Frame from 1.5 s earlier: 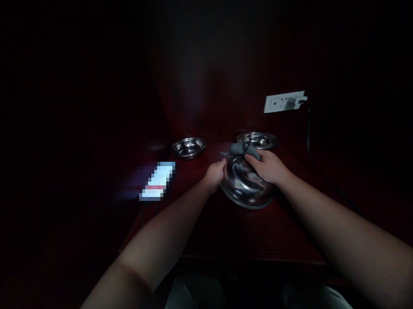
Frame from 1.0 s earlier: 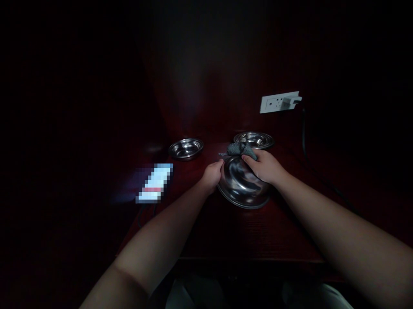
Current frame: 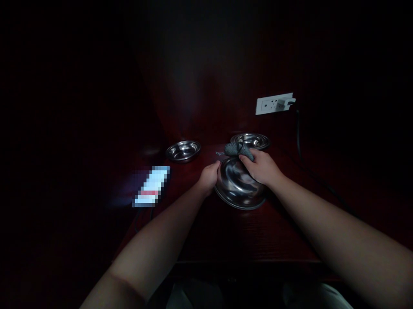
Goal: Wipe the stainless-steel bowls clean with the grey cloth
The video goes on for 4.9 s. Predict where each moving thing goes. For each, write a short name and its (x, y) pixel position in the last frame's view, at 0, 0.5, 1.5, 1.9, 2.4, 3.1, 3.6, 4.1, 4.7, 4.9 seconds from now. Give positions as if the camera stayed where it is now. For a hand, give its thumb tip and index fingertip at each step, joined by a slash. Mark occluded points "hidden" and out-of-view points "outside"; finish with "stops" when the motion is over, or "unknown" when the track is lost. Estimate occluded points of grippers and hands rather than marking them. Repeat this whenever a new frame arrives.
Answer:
stainless-steel bowl: (241, 183) (239, 182) (238, 182) (239, 182) (239, 182) (239, 182) (239, 182) (239, 182) (238, 178) (234, 173)
grey cloth: (239, 150) (238, 148) (238, 148) (239, 148) (238, 149) (238, 149) (238, 148) (239, 149) (238, 144) (242, 141)
left hand: (221, 161)/(225, 166) (218, 160)/(222, 165) (218, 160)/(223, 165) (219, 160)/(223, 165) (218, 160)/(223, 165) (218, 160)/(223, 165) (218, 160)/(223, 164) (218, 160)/(223, 165) (216, 158)/(221, 162) (211, 156)/(216, 159)

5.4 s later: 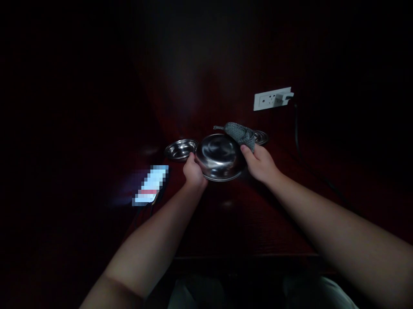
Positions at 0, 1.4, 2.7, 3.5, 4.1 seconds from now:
stainless-steel bowl: (219, 157) (225, 168) (233, 172) stops
grey cloth: (240, 135) (227, 149) (231, 148) (230, 151) (229, 152)
left hand: (194, 153)/(199, 152) (203, 152)/(213, 151) (215, 155)/(225, 155) stops
right hand: (243, 146)/(236, 148) (231, 161)/(222, 148) (236, 154)/(230, 156) (233, 159)/(228, 153) (233, 160)/(229, 152)

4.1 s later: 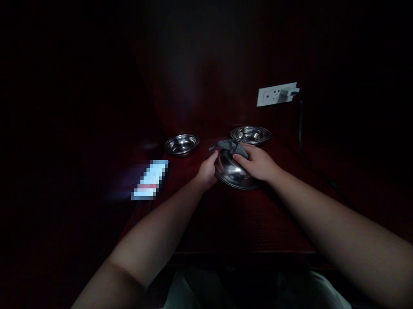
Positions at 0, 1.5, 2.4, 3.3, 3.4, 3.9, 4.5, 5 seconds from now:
stainless-steel bowl: (234, 169) (236, 169) (229, 169) (227, 164) (227, 161) (230, 143) (229, 156) (238, 150)
grey cloth: (231, 148) (236, 146) (229, 152) (233, 148) (239, 144) (252, 137) (229, 134) (256, 123)
left hand: (219, 152)/(227, 153) (218, 153)/(228, 154) (205, 148)/(224, 151) (199, 145)/(221, 147) (205, 145)/(222, 146) (246, 173)/(250, 154) (232, 164)/(237, 165) (229, 170)/(240, 170)
right hand: (235, 156)/(230, 148) (245, 153)/(242, 150) (234, 158)/(231, 156) (237, 155)/(233, 152) (241, 149)/(236, 149) (247, 146)/(242, 150) (242, 157)/(236, 128) (259, 132)/(247, 131)

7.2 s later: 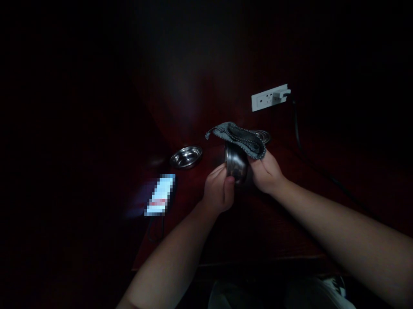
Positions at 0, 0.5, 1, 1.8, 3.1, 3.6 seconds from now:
stainless-steel bowl: (236, 161) (239, 158) (231, 155) (215, 145) (235, 157) (242, 153)
grey cloth: (239, 139) (249, 135) (249, 156) (234, 163) (245, 139) (257, 140)
left hand: (232, 178)/(240, 180) (235, 186)/(242, 184) (228, 179)/(238, 176) (223, 169)/(228, 159) (239, 179)/(244, 181) (245, 185)/(255, 174)
right hand: (249, 153)/(239, 133) (254, 143)/(245, 145) (243, 153)/(238, 160) (235, 165)/(224, 163) (252, 149)/(243, 137) (252, 144)/(247, 149)

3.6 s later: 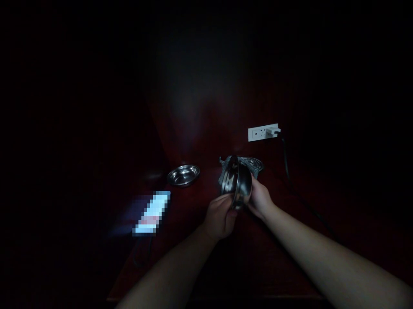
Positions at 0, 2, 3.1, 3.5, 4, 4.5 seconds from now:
stainless-steel bowl: (236, 182) (233, 181) (237, 181) (236, 182) (235, 183) (206, 168)
grey cloth: (251, 170) (252, 164) (254, 179) (256, 173) (254, 166) (220, 182)
left hand: (236, 214)/(246, 204) (231, 208)/(235, 208) (220, 201)/(226, 206) (217, 197)/(224, 203) (221, 197)/(223, 206) (219, 191)/(220, 178)
right hand: (246, 173)/(242, 177) (250, 173)/(242, 171) (248, 174)/(243, 179) (254, 173)/(246, 176) (252, 176)/(244, 172) (229, 200)/(221, 177)

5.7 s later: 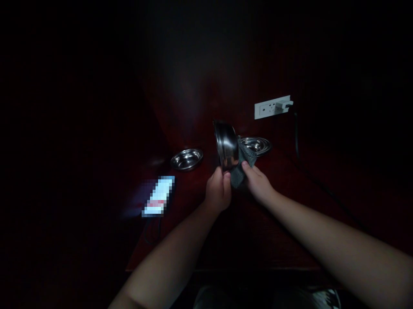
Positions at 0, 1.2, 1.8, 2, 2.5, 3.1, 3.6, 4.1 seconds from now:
stainless-steel bowl: (226, 147) (201, 143) (235, 177) (242, 168) (241, 164) (227, 153) (218, 151) (219, 152)
grey cloth: (243, 163) (234, 159) (235, 153) (256, 145) (257, 142) (244, 168) (239, 173) (238, 172)
left hand: (229, 174)/(233, 164) (225, 168)/(230, 154) (230, 181)/(239, 181) (236, 187)/(245, 188) (235, 195)/(247, 187) (232, 180)/(241, 170) (229, 173)/(235, 168) (221, 168)/(227, 170)
right hand: (242, 160)/(236, 162) (239, 178)/(226, 159) (249, 176)/(234, 153) (257, 158)/(244, 145) (256, 151)/(244, 152) (233, 169)/(228, 171) (233, 174)/(230, 181) (236, 171)/(230, 176)

